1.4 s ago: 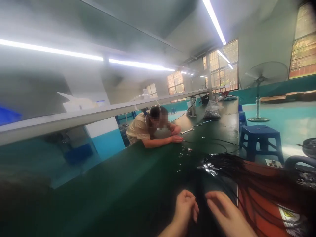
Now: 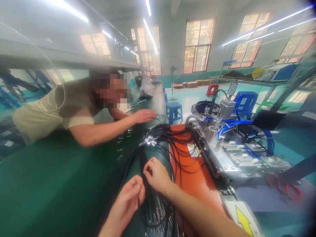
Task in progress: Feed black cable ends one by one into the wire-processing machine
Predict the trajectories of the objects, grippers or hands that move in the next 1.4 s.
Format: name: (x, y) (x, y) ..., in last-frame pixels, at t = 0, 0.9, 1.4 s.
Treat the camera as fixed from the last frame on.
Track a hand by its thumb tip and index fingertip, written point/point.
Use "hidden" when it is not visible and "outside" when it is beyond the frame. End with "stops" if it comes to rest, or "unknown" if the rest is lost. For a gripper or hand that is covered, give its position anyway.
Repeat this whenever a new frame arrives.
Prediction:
left hand: (142, 183)/(141, 187) (139, 185)/(137, 188) (134, 183)/(136, 185)

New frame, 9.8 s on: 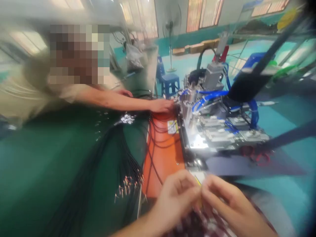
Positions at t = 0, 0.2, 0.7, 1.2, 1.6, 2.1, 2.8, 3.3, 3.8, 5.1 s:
black cable with stripped end: (152, 165) (157, 163) (160, 166) (162, 169) (166, 157) (163, 155) (161, 157) (162, 158) (164, 159) (162, 156)
left hand: (206, 190)/(200, 195) (203, 182)/(200, 185) (129, 136)/(121, 132) (127, 144)/(125, 136) (211, 184)/(215, 189) (197, 171)/(194, 169) (197, 172)/(196, 177) (199, 177)/(196, 183) (204, 185)/(199, 192) (203, 177)/(199, 177)
right hand: (200, 187)/(206, 204) (205, 179)/(212, 193) unknown

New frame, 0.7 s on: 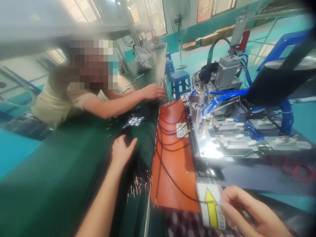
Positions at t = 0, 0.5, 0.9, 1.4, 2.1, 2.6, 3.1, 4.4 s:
black cable with stripped end: (165, 174) (168, 177) (172, 166) (169, 163) (167, 165) (168, 166) (169, 168) (168, 165)
left hand: (136, 139)/(129, 135) (135, 147)/(133, 139) (225, 204)/(229, 209) (208, 184)/(204, 180) (208, 185)/(206, 191) (210, 191)/(207, 198) (215, 202)/(210, 209) (215, 193)/(210, 191)

